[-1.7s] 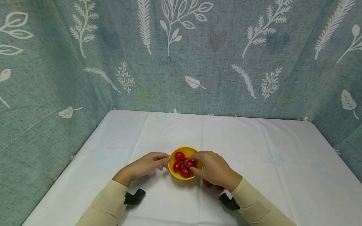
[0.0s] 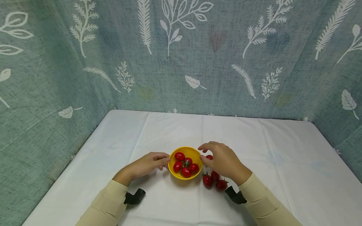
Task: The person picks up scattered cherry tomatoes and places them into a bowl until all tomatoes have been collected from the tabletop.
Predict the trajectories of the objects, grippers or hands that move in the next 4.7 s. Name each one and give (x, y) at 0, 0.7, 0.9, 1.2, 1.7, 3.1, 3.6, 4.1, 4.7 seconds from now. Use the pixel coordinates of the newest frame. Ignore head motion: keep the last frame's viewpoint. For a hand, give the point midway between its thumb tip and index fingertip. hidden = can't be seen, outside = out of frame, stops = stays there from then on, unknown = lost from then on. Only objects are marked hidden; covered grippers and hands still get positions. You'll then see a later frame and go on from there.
red cherry tomato: (209, 158) (209, 158) (209, 158) (209, 158) (209, 159) (209, 154) (206, 152) (205, 150) (200, 152)
right hand: (192, 155) (200, 156) (200, 158) (200, 158) (200, 160) (199, 156) (196, 154) (196, 153) (191, 155)

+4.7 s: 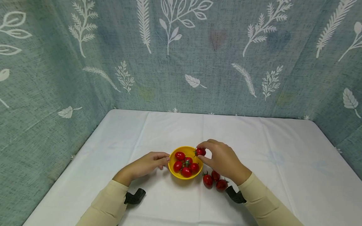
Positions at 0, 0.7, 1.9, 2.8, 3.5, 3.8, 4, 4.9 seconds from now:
red cherry tomato: (200, 152) (194, 158) (196, 162) stops
right hand: (191, 154) (184, 160) (186, 160) (205, 168) (208, 177) (208, 177) (207, 177) (207, 174)

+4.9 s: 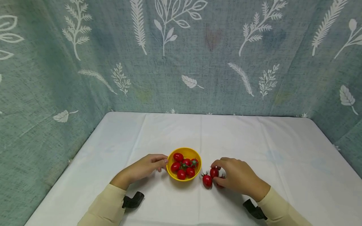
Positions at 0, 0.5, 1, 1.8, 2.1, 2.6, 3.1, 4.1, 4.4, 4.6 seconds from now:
red cherry tomato: (214, 173) (212, 165) (200, 162) (187, 163) stops
right hand: (206, 175) (204, 167) (192, 163) (179, 165) (177, 166) (178, 166) (190, 168) (210, 180) stops

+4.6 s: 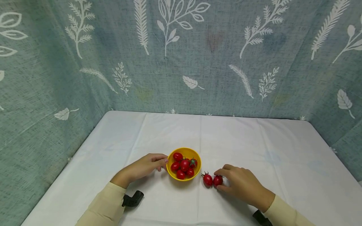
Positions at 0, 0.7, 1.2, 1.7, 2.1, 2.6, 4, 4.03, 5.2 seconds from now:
red cherry tomato: (218, 181) (219, 180) (216, 172) (204, 166) (196, 164) (193, 165) stops
right hand: (209, 182) (211, 181) (208, 174) (196, 168) (188, 167) (185, 167) (199, 173) (199, 173) (199, 180)

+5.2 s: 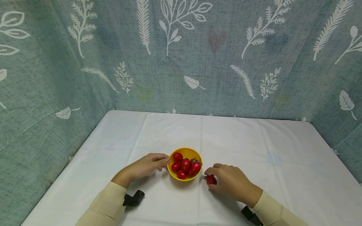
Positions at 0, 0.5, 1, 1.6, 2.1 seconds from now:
red cherry tomato: (211, 180) (212, 179) (213, 175) (211, 163) hidden
right hand: (200, 181) (201, 180) (202, 175) (200, 163) unknown

